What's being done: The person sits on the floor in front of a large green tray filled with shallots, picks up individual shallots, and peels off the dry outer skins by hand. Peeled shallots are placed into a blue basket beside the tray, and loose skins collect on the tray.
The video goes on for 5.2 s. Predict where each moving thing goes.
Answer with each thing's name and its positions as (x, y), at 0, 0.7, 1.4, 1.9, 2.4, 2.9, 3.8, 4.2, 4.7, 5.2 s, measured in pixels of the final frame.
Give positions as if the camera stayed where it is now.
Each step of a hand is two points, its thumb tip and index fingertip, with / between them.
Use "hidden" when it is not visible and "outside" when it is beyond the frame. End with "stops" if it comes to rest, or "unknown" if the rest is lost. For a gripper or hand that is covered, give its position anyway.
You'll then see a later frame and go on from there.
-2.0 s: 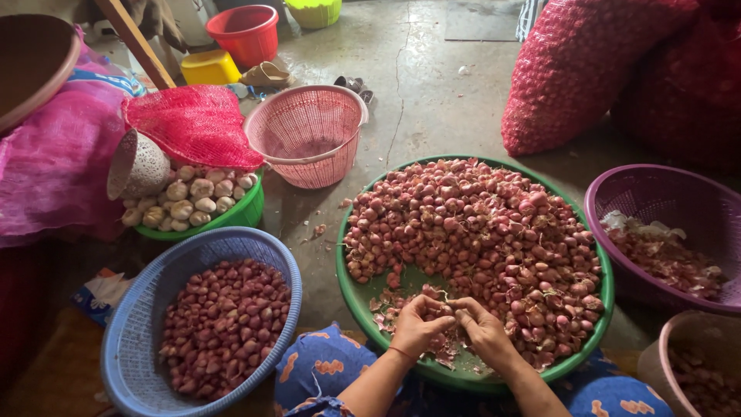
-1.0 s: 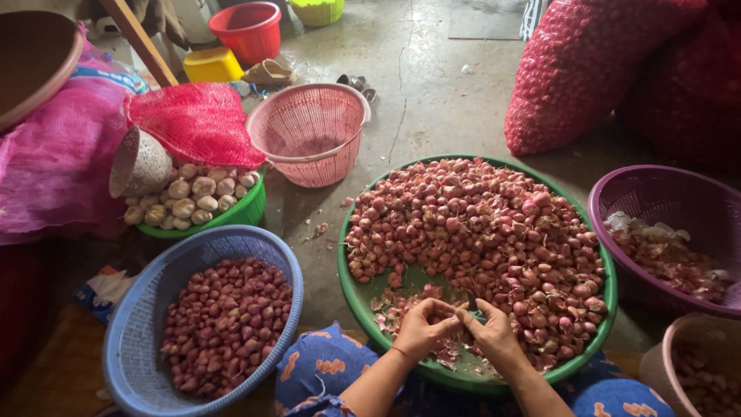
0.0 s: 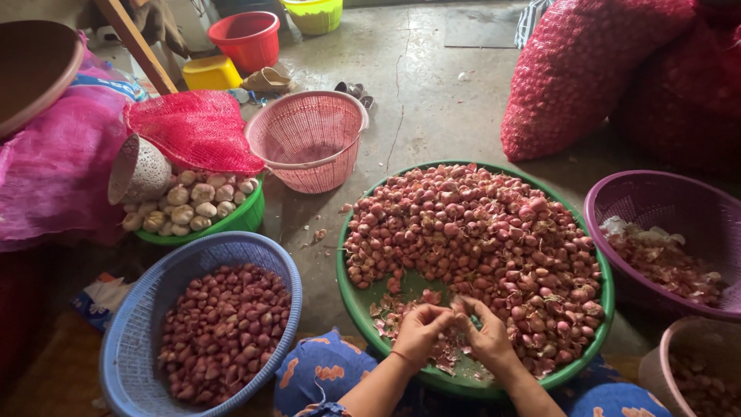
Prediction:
small knife with teal handle: (472, 319) hidden hidden (457, 331) (469, 325) (481, 319) (482, 324) (481, 326) (487, 319) (487, 320)
small red shallot: (448, 314) (447, 317) (449, 318) (451, 321) (455, 327) (460, 326) (457, 329) (457, 331) hidden hidden
left hand: (448, 314)/(450, 316) (444, 314)/(441, 316) (447, 320)/(448, 316) (450, 327)/(450, 321) (455, 334)/(449, 318) (460, 338)/(457, 320) (454, 332)/(454, 321) (449, 323)/(455, 325) (435, 296)/(426, 289) (389, 273)/(385, 270)
right hand: (460, 316)/(458, 303) (457, 324)/(448, 315) (458, 326)/(450, 315) (461, 328)/(450, 318) (466, 324)/(460, 312) (469, 316)/(463, 312) (464, 318)/(462, 319) (460, 326)/(464, 299) (471, 322)/(470, 300) (471, 323)/(470, 307)

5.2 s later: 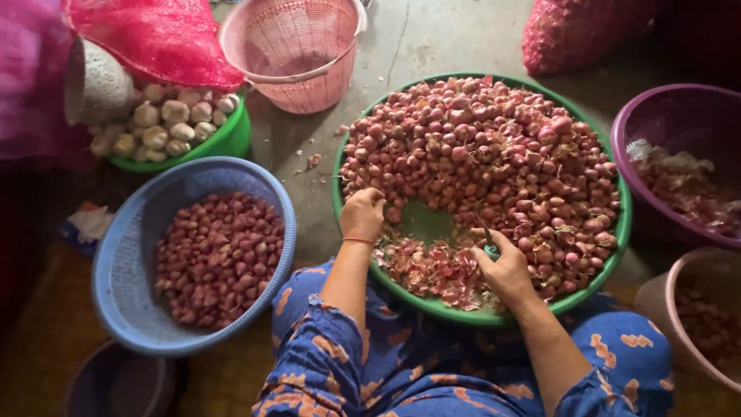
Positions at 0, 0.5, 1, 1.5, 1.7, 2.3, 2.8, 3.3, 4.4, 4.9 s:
small knife with teal handle: (491, 248) (484, 249) (473, 254) (489, 243) (479, 247) (479, 248) (467, 255) (474, 251) (476, 260) (467, 259)
small red shallot: hidden (415, 217) (454, 243) (450, 243) (454, 246) (457, 245) (449, 230) (443, 226) (451, 237) (450, 238)
left hand: (389, 200)/(385, 196) (423, 215)/(417, 215) (450, 242)/(449, 243) (451, 242)/(455, 237) (456, 248)/(459, 238) (457, 247)/(458, 240) (445, 236)/(443, 227) (439, 234)/(444, 224) (446, 242)/(449, 224) (446, 242)/(457, 231)
right hand: (474, 251)/(474, 234) (462, 250)/(462, 234) (454, 253)/(458, 246) (469, 243)/(467, 235) (464, 248)/(459, 245) (464, 248)/(464, 248) (468, 252)/(454, 235) (476, 248)/(462, 237) (480, 248)/(464, 230) (470, 257)/(459, 237)

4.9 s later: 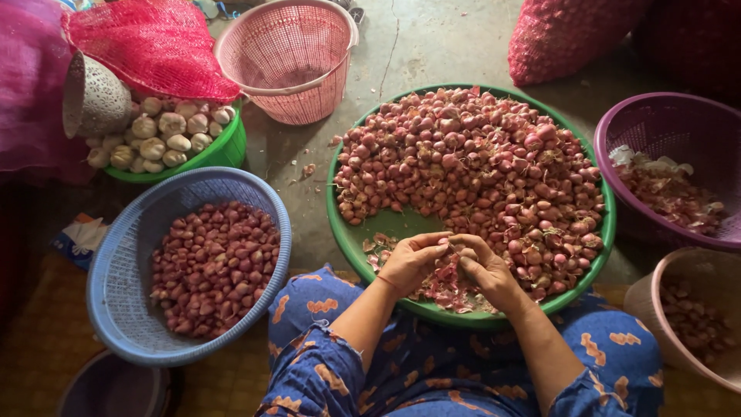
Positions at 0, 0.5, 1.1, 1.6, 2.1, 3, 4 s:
small knife with teal handle: (461, 262) (461, 258) (457, 252) (467, 253) (478, 255) (477, 252) hidden
left hand: (440, 246)/(450, 235) (450, 256)/(456, 253) (443, 244)/(444, 242) (447, 254)/(444, 252) (424, 232)/(439, 233) (436, 242)/(441, 238) (440, 243)/(439, 239)
right hand: (464, 260)/(452, 241) (456, 259)/(453, 244) (458, 255)/(452, 239) (456, 259)/(450, 248) (458, 253)/(466, 225) (465, 249)/(467, 226) (457, 255)/(450, 233)

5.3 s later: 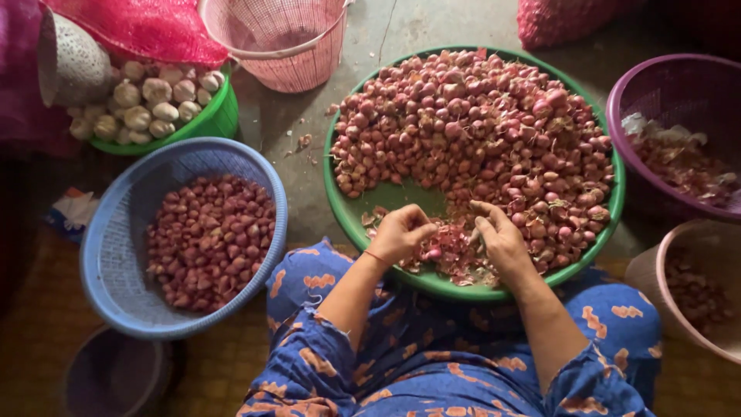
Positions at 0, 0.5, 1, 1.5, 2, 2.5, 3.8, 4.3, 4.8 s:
small knife with teal handle: (479, 235) (484, 240) (493, 221) (489, 224) (454, 212) (400, 198) (454, 194) (430, 195) (403, 184)
bunch of dry shallot skins: (448, 250) (448, 250) (448, 250) (448, 250) (448, 250) (428, 235) (676, 134) (662, 152) (662, 152)
small handful of shallot skin scraps: hidden hidden hidden hidden hidden hidden (454, 261) (454, 261) (426, 257)
left hand: (434, 229)/(429, 231) (432, 241)/(433, 239) (449, 234)/(451, 224) (327, 192)/(320, 193) (458, 233)/(456, 219) (409, 209)/(397, 199) (458, 211)/(453, 202) (424, 207)/(433, 197) (392, 184)/(407, 192)
right hand: (478, 220)/(472, 205) (482, 221)/(473, 213) (475, 227)/(473, 214) (473, 222)/(467, 210) (462, 199)/(446, 184) (414, 244)/(424, 212) (648, 138)/(682, 122) (499, 283)/(500, 269) (432, 258)/(432, 233)

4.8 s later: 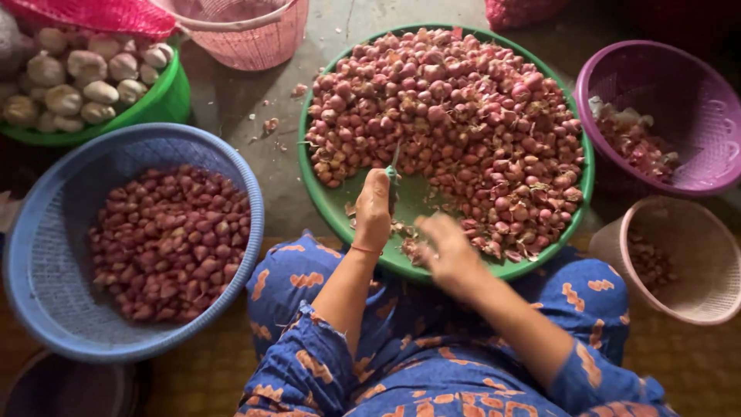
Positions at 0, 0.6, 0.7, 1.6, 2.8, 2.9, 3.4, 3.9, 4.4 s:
small knife with teal handle: (391, 173) (388, 172) (384, 173) (415, 181) (365, 168) (380, 168) (392, 192) (387, 203) (388, 201)
small handful of shallot skin scraps: (415, 246) hidden hidden (634, 87) hidden hidden hidden hidden hidden
left hand: (381, 174)/(394, 181) (373, 168)/(391, 177) (370, 168)/(390, 179) (406, 188)/(410, 183) (426, 255)/(426, 225) (426, 260)/(426, 229) (422, 284)/(421, 254) (412, 294)/(410, 264) (433, 277)/(432, 247)
right hand: (421, 247)/(420, 221) (373, 232)/(360, 212) (374, 232)/(364, 215) (613, 90)/(659, 70) (377, 173)/(362, 159) (381, 173)/(368, 156) (386, 194)/(381, 182) (389, 208)/(380, 194) (385, 203)/(379, 190)

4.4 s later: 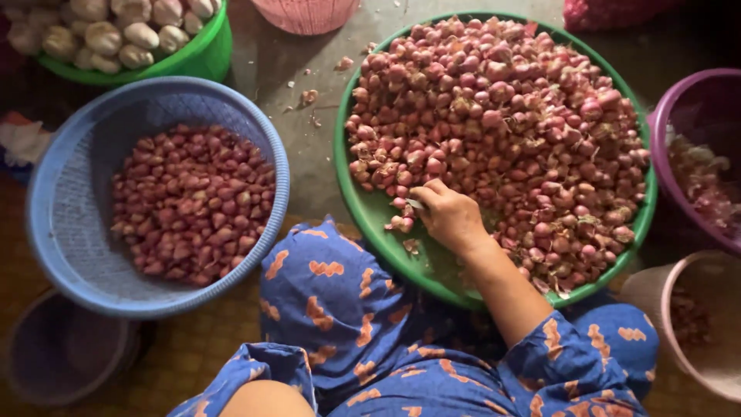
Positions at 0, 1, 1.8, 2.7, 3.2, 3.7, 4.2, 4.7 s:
small knife with teal handle: (417, 205) (491, 207) (478, 215) (466, 221) (472, 230) (465, 228) (472, 234) (495, 226)
small red shallot: hidden (464, 206) (455, 207) (458, 214) (459, 214) (452, 217) (456, 213) hidden
left hand: (460, 321)/(468, 292) (465, 220)/(469, 186) (446, 205)/(447, 200) (448, 215)/(452, 204) (450, 216)/(452, 207) (449, 216)/(448, 200) (448, 215)/(453, 202) (427, 205)/(435, 202)
right hand: (413, 206)/(410, 192) (469, 200)/(468, 199) (459, 216)/(467, 192) (472, 218)/(464, 203) (472, 227)/(462, 205) (466, 227)/(455, 214) (480, 225)/(467, 205) (479, 219)/(482, 201)

